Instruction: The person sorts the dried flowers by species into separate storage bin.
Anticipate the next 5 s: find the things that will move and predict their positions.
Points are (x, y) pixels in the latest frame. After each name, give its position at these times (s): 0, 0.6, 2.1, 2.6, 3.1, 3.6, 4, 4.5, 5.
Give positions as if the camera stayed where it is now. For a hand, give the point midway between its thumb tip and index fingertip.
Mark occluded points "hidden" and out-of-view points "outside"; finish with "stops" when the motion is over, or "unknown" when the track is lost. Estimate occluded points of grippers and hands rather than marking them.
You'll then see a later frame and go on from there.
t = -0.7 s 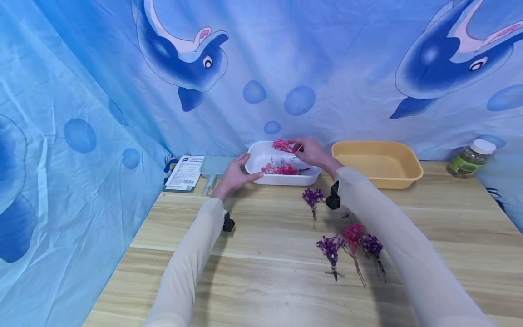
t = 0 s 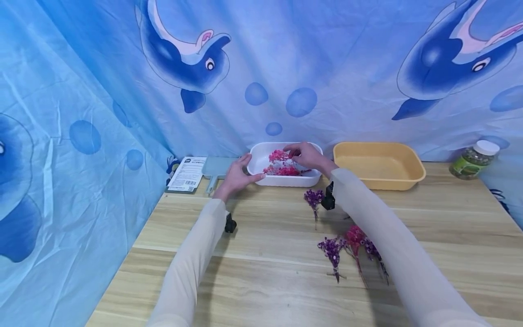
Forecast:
right hand: (284, 155) (292, 150) (349, 217) (359, 239) (359, 245) stops

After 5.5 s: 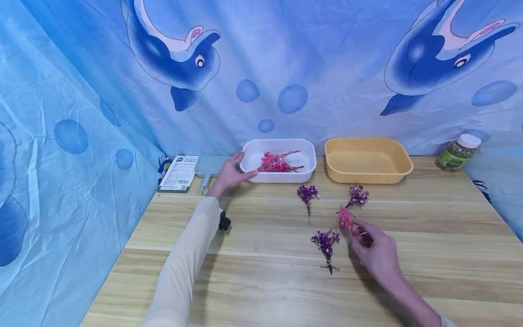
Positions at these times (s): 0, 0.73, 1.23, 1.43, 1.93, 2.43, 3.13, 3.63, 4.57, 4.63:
pink dried flower sprig: (347, 222) (342, 209) (334, 194) (329, 187) (311, 160) (293, 148) (279, 144) (273, 148) (279, 153) (279, 153)
right hand: (350, 233) (347, 221) (339, 204) (334, 195) (318, 167) (297, 150) (282, 144) (277, 145) (296, 151) (297, 153)

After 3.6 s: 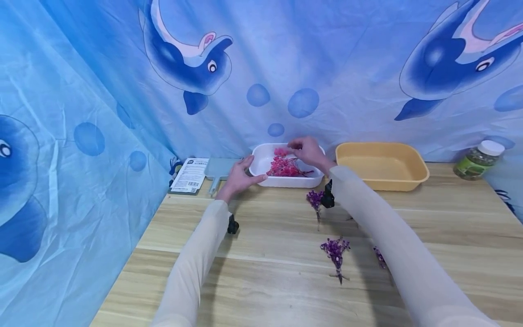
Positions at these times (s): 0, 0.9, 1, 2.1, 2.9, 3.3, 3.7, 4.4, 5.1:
right hand: (288, 148) (306, 155) (307, 157) (368, 169) (414, 170) (429, 168) (426, 169) (416, 168) (416, 168)

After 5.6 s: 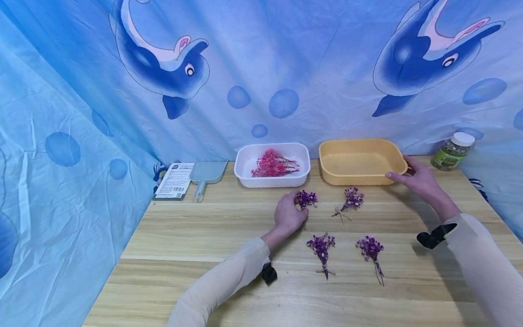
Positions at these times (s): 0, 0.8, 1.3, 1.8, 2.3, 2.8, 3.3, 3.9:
purple dried flower sprig: (306, 200) (315, 199) (329, 184) (341, 165) (353, 157) (360, 154) (355, 169) (355, 169)
left hand: (299, 202) (307, 201) (321, 185) (333, 164) (345, 156) (353, 153) (353, 155) (355, 163)

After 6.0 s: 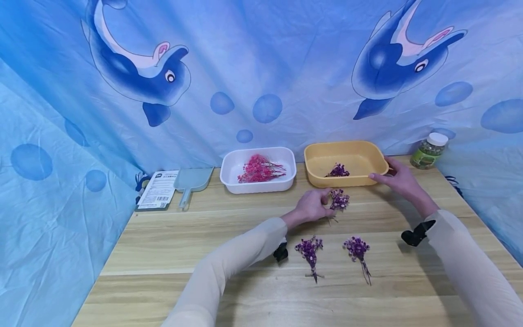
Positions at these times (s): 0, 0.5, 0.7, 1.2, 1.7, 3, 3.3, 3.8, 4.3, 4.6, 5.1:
purple dried flower sprig: (338, 201) (339, 201) (339, 201) (338, 201) (337, 200) (338, 169) (339, 159) (337, 154) (333, 165) stops
left hand: (331, 201) (331, 203) (330, 204) (329, 203) (329, 204) (329, 174) (330, 164) (329, 157) (326, 155) (327, 155) (323, 162)

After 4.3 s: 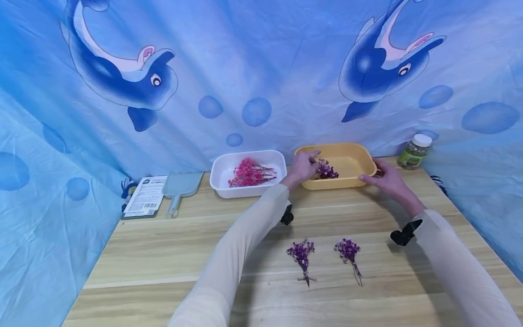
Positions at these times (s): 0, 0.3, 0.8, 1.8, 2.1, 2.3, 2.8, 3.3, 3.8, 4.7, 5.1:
purple dried flower sprig: (301, 253) (301, 253) (301, 253) (301, 253) (301, 253) (301, 253) (301, 253) (301, 252) (303, 248) (301, 241) (301, 237)
left hand: (315, 158) (317, 158) (312, 164) (294, 208) (294, 227) (295, 238) (300, 249) (298, 252) (295, 252) (296, 246) (297, 241)

